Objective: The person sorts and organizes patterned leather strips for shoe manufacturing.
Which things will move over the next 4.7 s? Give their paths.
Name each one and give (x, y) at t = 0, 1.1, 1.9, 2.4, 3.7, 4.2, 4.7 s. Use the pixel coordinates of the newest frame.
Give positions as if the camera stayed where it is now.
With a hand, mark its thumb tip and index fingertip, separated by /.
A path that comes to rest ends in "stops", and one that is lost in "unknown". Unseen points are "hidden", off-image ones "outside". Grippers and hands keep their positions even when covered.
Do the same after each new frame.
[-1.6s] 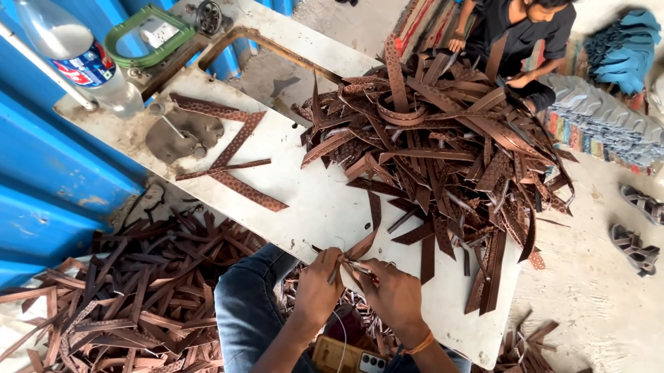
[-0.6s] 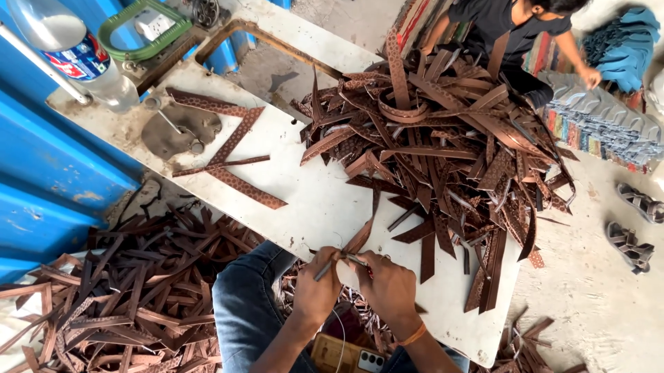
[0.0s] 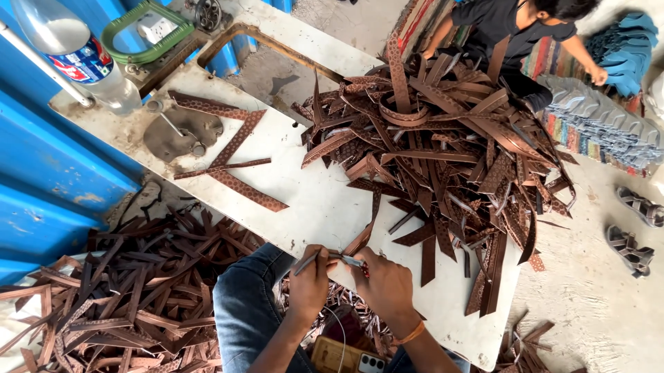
red-handled metal thread snips: (354, 262) hidden hidden (405, 306) (371, 273) (361, 269) (357, 267)
brown V-shaped leather sandal strap: (347, 254) (140, 294) hidden hidden hidden hidden hidden
brown V-shaped leather sandal strap: hidden hidden (315, 263) (341, 272) (345, 255) stops
right hand: (351, 267)/(359, 257) (285, 291)/(278, 273) (387, 306)/(372, 289) (410, 311)/(404, 289) (364, 273)/(368, 261) (366, 277)/(365, 259) (366, 275)/(359, 259)

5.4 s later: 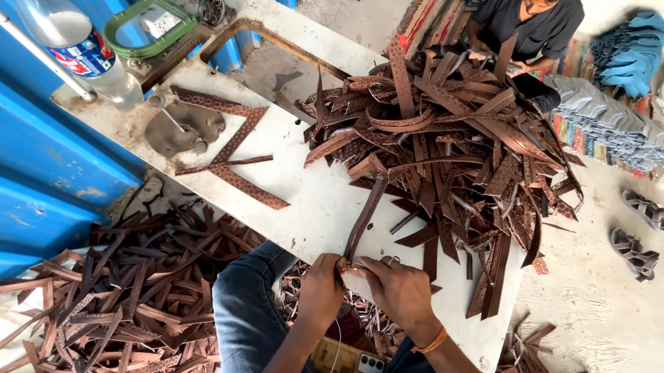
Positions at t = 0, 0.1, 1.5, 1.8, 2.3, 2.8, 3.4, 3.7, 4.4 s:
left hand: (340, 263)/(340, 262) (340, 263)/(340, 262) (336, 259)/(339, 261) (338, 261)/(339, 262) (333, 275)/(337, 265) (329, 264)/(333, 261) (330, 257)/(335, 260) stops

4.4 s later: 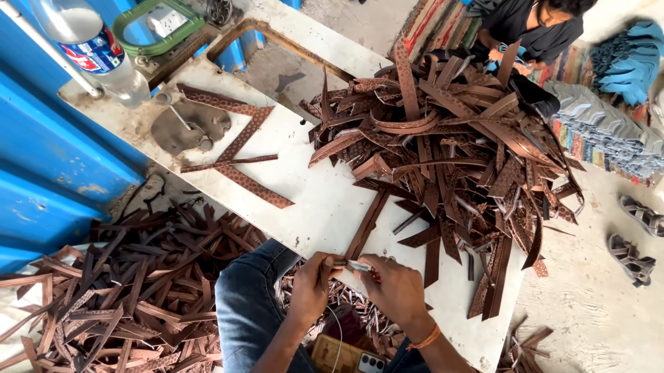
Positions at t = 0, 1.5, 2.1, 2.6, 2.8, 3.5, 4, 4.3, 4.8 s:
red-handled metal thread snips: (362, 267) hidden hidden hidden hidden (404, 303) (419, 324) (428, 346) (429, 372)
brown V-shaped leather sandal strap: (372, 166) (372, 166) (382, 166) (370, 245) (348, 261) (352, 279) (370, 296) (375, 318) (376, 341)
left hand: (331, 258)/(338, 260) (316, 293)/(320, 289) (373, 179)/(366, 163) (353, 236)/(358, 232) (334, 263)/(340, 254) (339, 262)/(333, 252) (357, 294)/(349, 299) (321, 287)/(330, 290) (373, 321)/(367, 323)
right hand: (357, 273)/(359, 258) (378, 314)/(376, 306) (417, 303)/(411, 300) (417, 300)/(411, 297) (389, 302)/(383, 286) (388, 306)/(392, 280) (404, 328)/(407, 303) (412, 347)/(412, 322) (411, 371)/(410, 344)

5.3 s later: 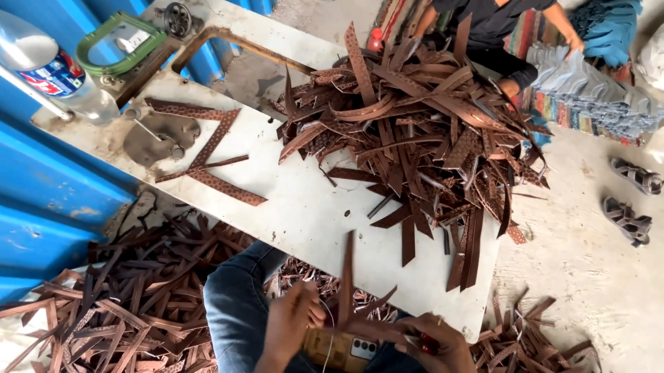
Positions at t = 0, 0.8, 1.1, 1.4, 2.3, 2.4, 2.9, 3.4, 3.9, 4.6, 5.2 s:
red-handled metal thread snips: (421, 343) (403, 308) (377, 283) (385, 281) (350, 255) (351, 250) (345, 257) (334, 256) (333, 254) (333, 253) (346, 253)
brown V-shaped leather sandal strap: (351, 319) (322, 300) (328, 257) (332, 256) (325, 250) (324, 247) (326, 244) (327, 246) (328, 245) (328, 243) (333, 240)
left hand: (313, 290)/(318, 303) (129, 287)/(136, 299) (269, 275)/(275, 259) (324, 257)/(326, 249) (317, 253)/(315, 253) (314, 249)/(315, 248) (315, 245)/(318, 246) (317, 247)/(318, 245) (318, 252)/(318, 251) (320, 248)/(319, 250) (323, 242)/(323, 244)
right hand: (401, 350)/(398, 320) (385, 310)/(378, 281) (370, 284)/(371, 259) (369, 284)/(378, 258) (331, 258)/(334, 252) (337, 255)/(344, 246) (338, 259)/(341, 240) (345, 264)/(336, 250) (344, 261)/(338, 249) (340, 261)/(334, 246) (343, 259)/(345, 239)

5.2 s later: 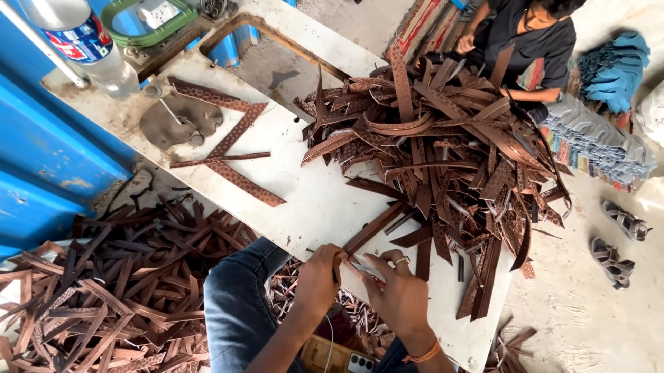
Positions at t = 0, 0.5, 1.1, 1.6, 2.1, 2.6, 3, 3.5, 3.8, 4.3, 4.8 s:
red-handled metal thread snips: (366, 269) (362, 265) (363, 267) (353, 258) (356, 262) (356, 261) (358, 263) (353, 255) (352, 260) (354, 265) (349, 262)
left hand: (340, 254)/(340, 256) (339, 254)/(338, 256) (332, 248)/(336, 252) (337, 248)/(336, 253) (334, 249)/(335, 254) (345, 257)/(342, 255) (333, 255)/(331, 254) (332, 255)/(331, 255) (332, 255)/(329, 255) (329, 252)/(326, 254) (327, 253)/(327, 253)
right hand: (362, 275)/(367, 255) (362, 270)/(365, 257) (362, 267)/(362, 257) (362, 265)/(364, 260) (357, 268)/(358, 259) (353, 269)/(357, 261) (355, 267)/(357, 257) (354, 261)/(357, 254) (352, 266)/(355, 257) stops

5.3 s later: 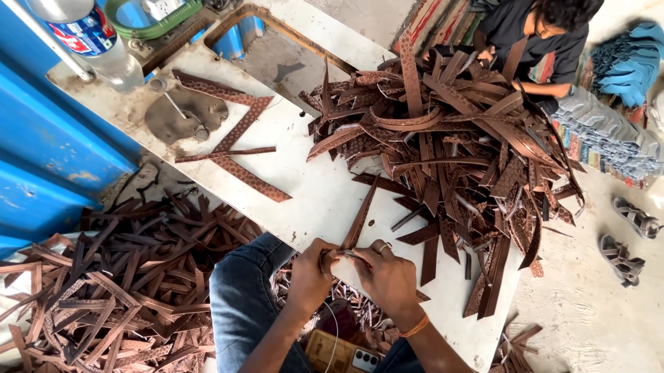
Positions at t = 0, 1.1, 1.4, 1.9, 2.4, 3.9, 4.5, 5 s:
red-handled metal thread snips: (355, 256) (479, 181) (518, 158) (367, 265) (371, 264) (365, 266) (355, 257) (355, 258)
brown V-shaped leather sandal strap: hidden hidden (524, 144) (336, 251) (337, 251) (343, 250) stops
left hand: (332, 249)/(333, 250) (310, 293)/(310, 289) (311, 290)/(312, 292) (303, 293)/(304, 289) (334, 263)/(332, 251) (335, 257)/(339, 250) (336, 257)/(339, 250) (340, 260)/(341, 252)
right hand: (355, 260)/(357, 251) (480, 211)/(475, 202) (510, 163)/(530, 146) (377, 272)/(375, 256) (367, 271)/(381, 254) (358, 269)/(366, 253) (360, 264)/(359, 251) (359, 266)/(360, 252)

